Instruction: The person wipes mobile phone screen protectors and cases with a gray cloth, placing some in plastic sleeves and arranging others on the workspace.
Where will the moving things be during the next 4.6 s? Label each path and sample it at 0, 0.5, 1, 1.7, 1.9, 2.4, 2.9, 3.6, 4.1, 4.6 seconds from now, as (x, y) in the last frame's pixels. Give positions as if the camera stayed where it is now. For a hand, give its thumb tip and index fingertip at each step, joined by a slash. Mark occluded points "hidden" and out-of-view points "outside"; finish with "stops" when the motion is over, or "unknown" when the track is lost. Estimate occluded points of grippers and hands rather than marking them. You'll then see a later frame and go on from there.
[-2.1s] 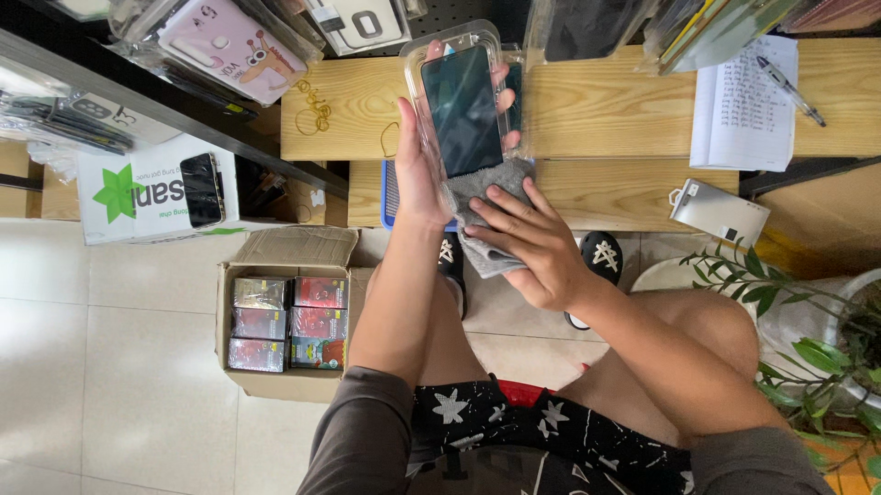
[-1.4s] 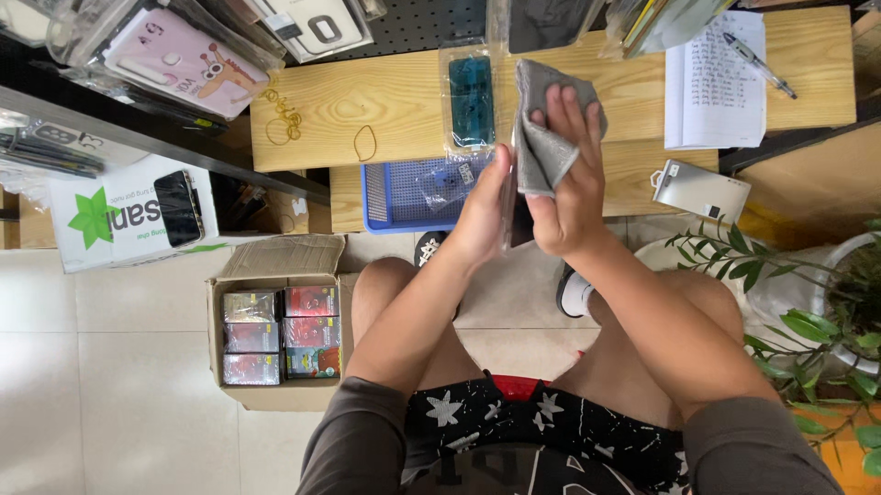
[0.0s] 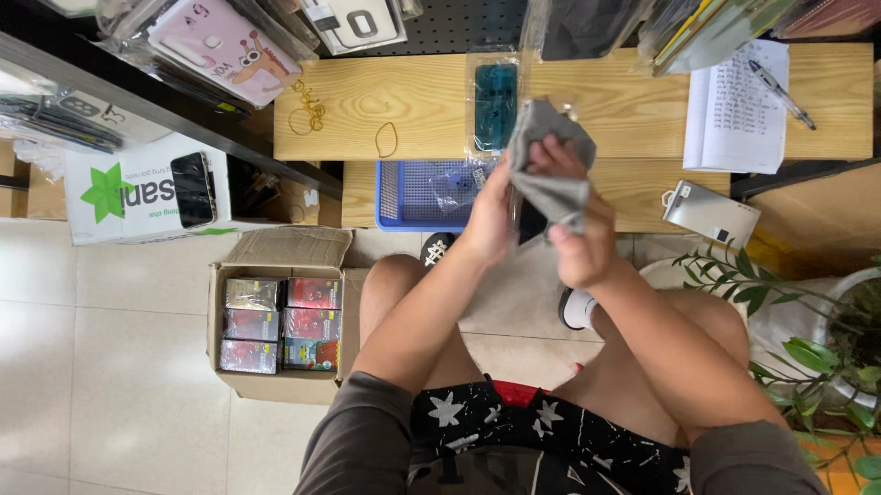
screen protector in clear plastic tray: (529, 206) (493, 148) (507, 166) (536, 215) (536, 204) (532, 207) (506, 181) (498, 277) stops
gray cloth: (551, 162) (508, 220) (556, 156) (586, 148) (605, 152) (601, 149) (590, 152) (516, 229) (654, 184) hidden
left hand: (507, 147)/(544, 144) (430, 106)/(519, 94) (463, 131)/(505, 102) (547, 178)/(578, 154) (534, 176)/(565, 137) (524, 173)/(567, 132) (488, 159)/(517, 105) (470, 144)/(489, 101) (532, 188)/(524, 206) (501, 296)/(484, 284)
right hand: (554, 219)/(526, 174) (516, 273)/(477, 238) (559, 194)/(547, 148) (594, 185)/(570, 142) (614, 169)/(598, 121) (608, 163)/(585, 123) (593, 167)/(576, 138) (516, 224)/(500, 216) (693, 151)/(667, 139) unknown

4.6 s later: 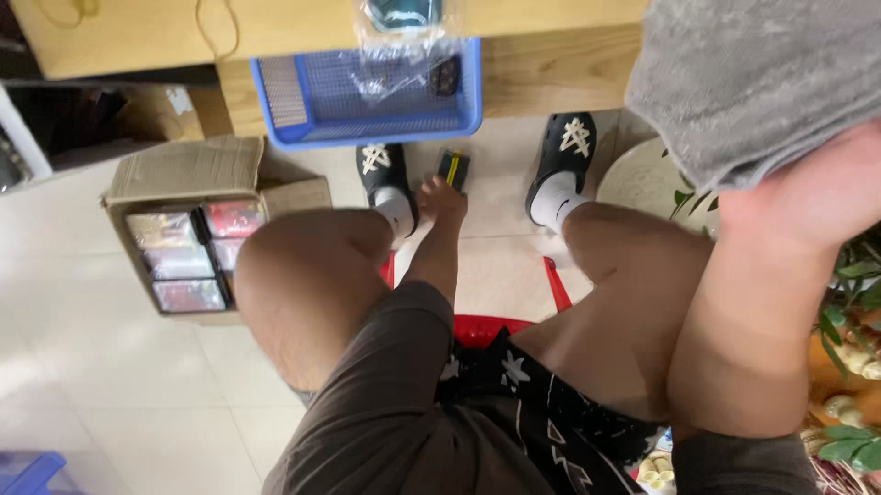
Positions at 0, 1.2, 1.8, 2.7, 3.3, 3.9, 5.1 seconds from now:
screen protector in clear plastic tray: (453, 170) (498, 208) (457, 21) (445, 274) (377, 60) (268, 78) (500, 259)
gray cloth: hidden (681, 43) (559, 180) (475, 147) (418, 190) (418, 195) (593, 137)
left hand: (459, 190)/(439, 177) (481, 100)/(538, 172) (314, 86)/outside (395, 169)/(503, 70) (306, 104)/(437, 53) (142, 62)/outside (437, 219)/(503, 88)

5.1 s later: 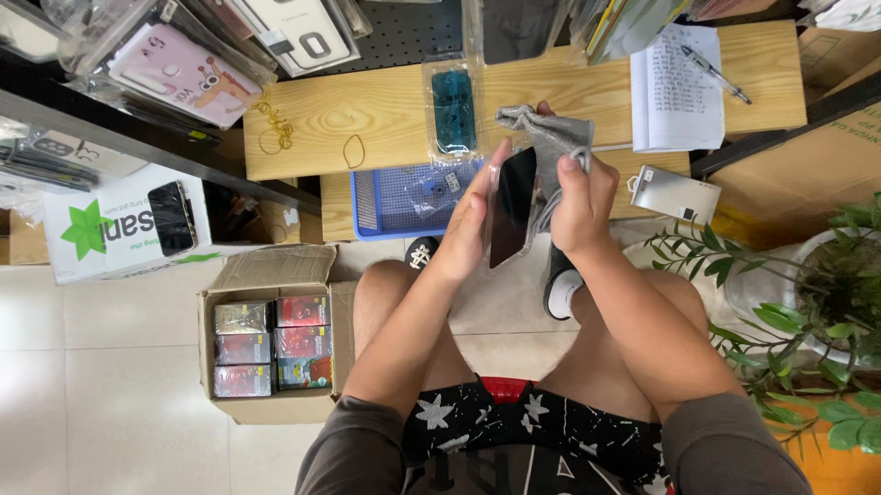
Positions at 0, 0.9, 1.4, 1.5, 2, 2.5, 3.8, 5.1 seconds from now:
screen protector in clear plastic tray: (512, 203) (422, 163) (382, 149) (379, 145) (404, 151) (428, 157) (416, 157) (501, 238)
gray cloth: (553, 154) (494, 198) (471, 209) (483, 225) (479, 157) (457, 216) (446, 225) (520, 173)
left hand: (478, 194)/(509, 143) (357, 150)/(420, 104) (320, 155)/(394, 97) (316, 154)/(380, 93) (429, 156)/(473, 132) (371, 145)/(401, 100) (355, 136)/(425, 110) (497, 194)/(521, 173)
right hand: (568, 152)/(558, 176) (508, 218)/(482, 180) (488, 233)/(464, 201) (508, 214)/(483, 202) (464, 222)/(441, 177) (467, 284)/(431, 247) (473, 275)/(443, 251) (530, 219)/(500, 174)

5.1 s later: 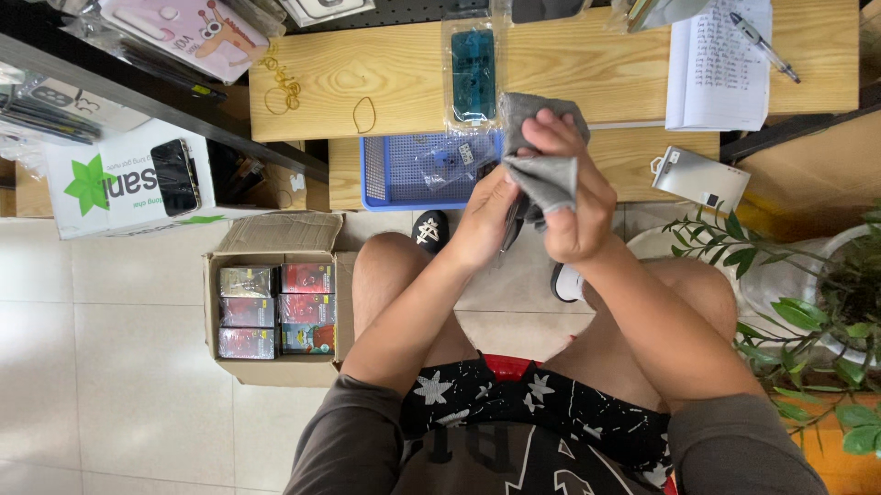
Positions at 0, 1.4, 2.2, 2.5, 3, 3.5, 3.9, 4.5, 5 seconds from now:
screen protector in clear plastic tray: (515, 220) hidden (410, 129) (415, 133) (471, 141) (457, 139) (488, 128) (525, 225) (518, 179)
gray cloth: (542, 151) (512, 155) (459, 222) (523, 215) (517, 227) (558, 183) (518, 193) (559, 134) (612, 125)
left hand: (513, 172)/(541, 151) (473, 145)/(500, 109) (347, 108)/(362, 67) (344, 118)/(368, 65) (414, 119)/(418, 83) (433, 139)/(453, 89) (442, 124)/(467, 74) (506, 166)/(546, 150) (475, 148)/(512, 107)
right hand: (550, 202)/(520, 151) (485, 223)/(461, 174) (470, 272)/(440, 240) (555, 163)/(555, 184) (527, 192)/(527, 205) (608, 168)/(593, 167) (501, 239)/(499, 197) (527, 176)/(524, 121) (641, 119)/(621, 146)

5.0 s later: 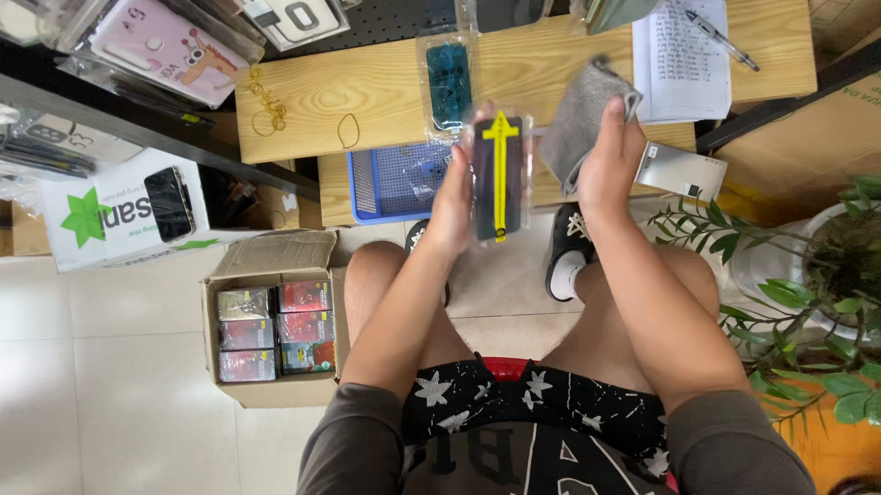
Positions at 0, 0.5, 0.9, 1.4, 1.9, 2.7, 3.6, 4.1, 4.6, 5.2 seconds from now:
screen protector in clear plastic tray: (500, 177) (475, 145) (506, 228) (532, 199) (514, 232) (437, 131) (419, 130) (428, 135) (490, 240) (395, 126)
gray cloth: (585, 121) (485, 198) (530, 143) (586, 120) (518, 149) (458, 201) (450, 218) (580, 167) (513, 150) (478, 238)
left hand: (456, 150)/(489, 111) (425, 132)/(502, 136) (489, 164)/(519, 147) (497, 168)/(531, 135) (488, 164)/(523, 135) (391, 126)/(442, 95) (363, 125)/(398, 77) (364, 125)/(414, 76) (480, 162)/(510, 144) (339, 118)/(358, 70)
right hand: (612, 112)/(596, 140) (459, 254)/(443, 202) (500, 187)/(494, 135) (623, 104)/(594, 110) (510, 189)/(504, 132) (458, 268)/(433, 222) (461, 276)/(432, 234) (629, 160)/(601, 135) (482, 212)/(483, 150) (492, 238)/(473, 217)

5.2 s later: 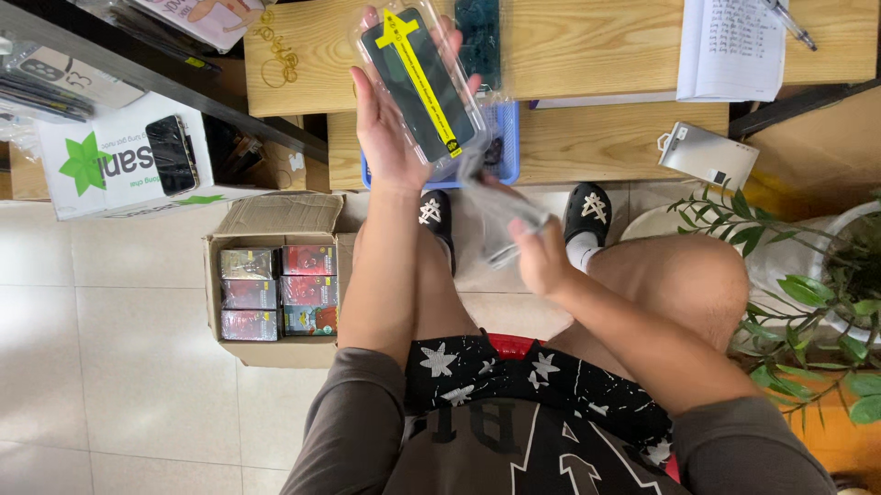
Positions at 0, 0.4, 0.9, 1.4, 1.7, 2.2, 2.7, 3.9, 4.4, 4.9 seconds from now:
screen protector in clear plastic tray: (418, 84) (484, 112) (483, 110) (489, 113) (528, 198) (474, 94) (428, 90) (400, 90) (383, 95) (373, 75)
gray cloth: (498, 213) (524, 200) (540, 172) (629, 134) (577, 102) (488, 181) (573, 160) (591, 62) stops
left hand: (358, 71)/(381, 17) (426, 91)/(477, 47) (484, 108)/(436, 58) (441, 100)/(486, 42) (525, 132)/(552, 101) (415, 93)/(505, 59) (359, 80)/(432, 27) (336, 86)/(402, 33) (314, 96)/(389, 32) (300, 76)/(385, 10)
right hand: (513, 214)/(494, 190) (533, 170)/(529, 147) (524, 180)/(533, 160) (668, 156)/(671, 147) (523, 173)/(545, 96) (471, 252)/(453, 198) (635, 120)/(591, 119) (605, 96)/(586, 123) (464, 172)/(470, 162) (472, 149)/(471, 144)

